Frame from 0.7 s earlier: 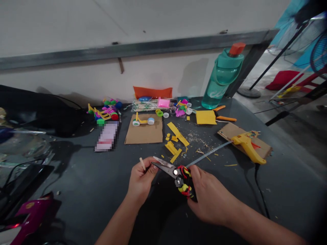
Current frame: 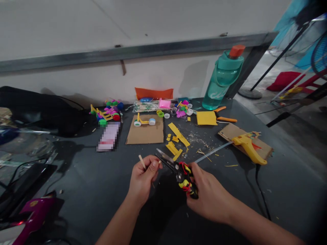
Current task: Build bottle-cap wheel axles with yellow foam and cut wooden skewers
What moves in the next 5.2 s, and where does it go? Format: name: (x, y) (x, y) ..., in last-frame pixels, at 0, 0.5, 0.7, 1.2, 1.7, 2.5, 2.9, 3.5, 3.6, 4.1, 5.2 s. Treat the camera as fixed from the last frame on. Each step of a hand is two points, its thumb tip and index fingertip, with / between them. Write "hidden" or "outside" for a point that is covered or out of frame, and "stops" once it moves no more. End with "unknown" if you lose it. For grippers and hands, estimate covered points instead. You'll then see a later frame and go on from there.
snips with red, yellow and black handles: (181, 175) (179, 180) (179, 181) (180, 180) (178, 179) (179, 185) (180, 184) (181, 176) (186, 172) (179, 176) (179, 179)
left hand: (157, 161)/(160, 166) (158, 165)/(159, 163) (159, 166)/(159, 164) (160, 165)/(161, 166) (159, 162)/(158, 163) (158, 167)/(159, 169) (162, 169)/(161, 171) (156, 159)/(157, 164) (154, 157)/(155, 163) (159, 161)/(157, 161) (158, 161)/(159, 165)
right hand: (192, 193)/(188, 177) (190, 198)/(185, 181) (191, 200)/(185, 184) (190, 197)/(187, 182) (187, 195)/(185, 177) (190, 203)/(186, 188) (188, 200)/(185, 183) (187, 193)/(185, 178) (187, 189)/(184, 173) (187, 193)/(185, 178) (186, 198)/(183, 178)

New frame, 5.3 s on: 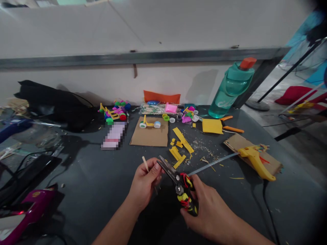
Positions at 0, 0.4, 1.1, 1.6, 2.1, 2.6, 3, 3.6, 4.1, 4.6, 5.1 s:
snips with red, yellow and black handles: (182, 186) (182, 190) (184, 187) (182, 189) (182, 188) (183, 194) (182, 192) (183, 192) (184, 189) (182, 190) (183, 188)
right hand: (187, 208)/(184, 183) (189, 211)/(185, 190) (185, 211)/(182, 187) (185, 212)/(183, 187) (190, 211)/(187, 196) (188, 218)/(185, 196) (189, 214)/(187, 198) (186, 214)/(187, 192) (191, 208)/(190, 194) (184, 209)/(188, 190) (189, 207)/(188, 192)

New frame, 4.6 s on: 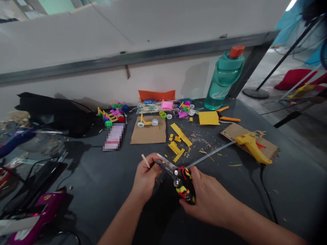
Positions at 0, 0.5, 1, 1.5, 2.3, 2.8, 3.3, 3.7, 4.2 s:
snips with red, yellow and black handles: (180, 180) (181, 178) (180, 177) (181, 178) (180, 179) (180, 176) (194, 145) (181, 131) (184, 131)
wooden skewer: (149, 167) (148, 167) (146, 167) (146, 167) (147, 166) (148, 166) (171, 175) (166, 170) (163, 168)
left hand: (162, 162)/(160, 162) (162, 160)/(162, 162) (161, 160)/(160, 158) (161, 161)/(160, 161) (161, 160)/(160, 160) (163, 159)/(161, 167) (180, 184)/(183, 193) (175, 174)/(177, 181) (175, 168)/(176, 170)
right hand: (184, 197)/(187, 180) (189, 196)/(188, 182) (186, 194)/(188, 178) (190, 197)/(188, 184) (184, 200)/(185, 182) (185, 197)/(182, 180) (194, 150)/(194, 155) (188, 139)/(187, 135) (187, 171)/(180, 160)

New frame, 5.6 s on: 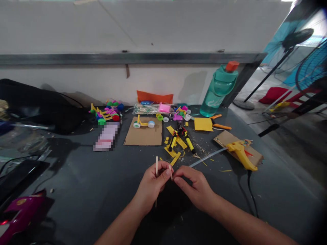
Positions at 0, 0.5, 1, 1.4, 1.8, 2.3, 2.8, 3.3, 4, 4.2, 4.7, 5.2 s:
snips with red, yellow and black handles: (181, 134) (181, 134) (181, 134) (181, 136) (183, 151) (186, 161) (186, 182) (180, 183) (179, 185) (179, 185) (180, 188) (181, 182)
wooden skewer: (157, 178) (150, 174) (143, 171) (145, 171) (154, 182) (168, 179) (148, 176) (147, 176) (148, 177) (148, 177) (148, 177) (151, 176)
right hand: (176, 178)/(174, 181) (175, 148)/(188, 136) (187, 139)/(192, 136) (186, 140)/(190, 138) (194, 159)/(195, 156) (180, 198)/(192, 157) (194, 204)/(182, 178) (189, 203)/(183, 184) (190, 206)/(183, 184) (190, 206)/(183, 187) (191, 210)/(183, 190) (192, 203)/(185, 187)

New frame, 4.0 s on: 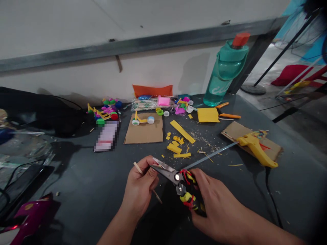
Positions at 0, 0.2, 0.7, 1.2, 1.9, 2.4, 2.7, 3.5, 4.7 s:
snips with red, yellow and black handles: (182, 186) (182, 187) (183, 188) (184, 182) (186, 184) (188, 178) (184, 185) (186, 191) (184, 191)
left hand: (159, 165)/(157, 167) (159, 164)/(156, 168) (161, 165)/(159, 167) (163, 163)/(162, 169) (166, 169)/(162, 171) (163, 167)/(161, 174) (164, 169)/(161, 169) (165, 174)/(164, 176) (167, 173)/(163, 174)
right hand: (196, 208)/(187, 184) (196, 209)/(187, 187) (197, 212)/(188, 190) (199, 204)/(189, 187) (199, 202)/(190, 186) (199, 198)/(191, 181) (194, 204)/(188, 184) (197, 210)/(191, 194) (193, 210)/(189, 192)

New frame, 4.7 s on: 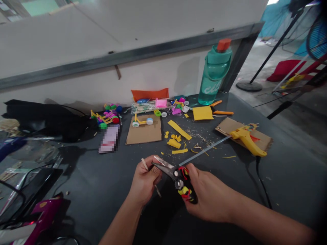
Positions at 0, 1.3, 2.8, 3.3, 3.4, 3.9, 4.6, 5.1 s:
snips with red, yellow and black handles: (181, 181) (180, 180) (192, 165) (187, 165) (183, 170) stops
left hand: (164, 164)/(161, 166) (164, 164)/(160, 168) (159, 155)/(158, 161) (155, 154)/(157, 157) (154, 154)/(154, 156) (155, 158)/(153, 156) stops
right hand: (189, 197)/(186, 182) (186, 195)/(185, 178) (193, 179)/(185, 152) (197, 185)/(188, 173) (196, 187)/(188, 173) (193, 181)/(191, 169) (193, 181)/(190, 168) (193, 183)/(192, 172)

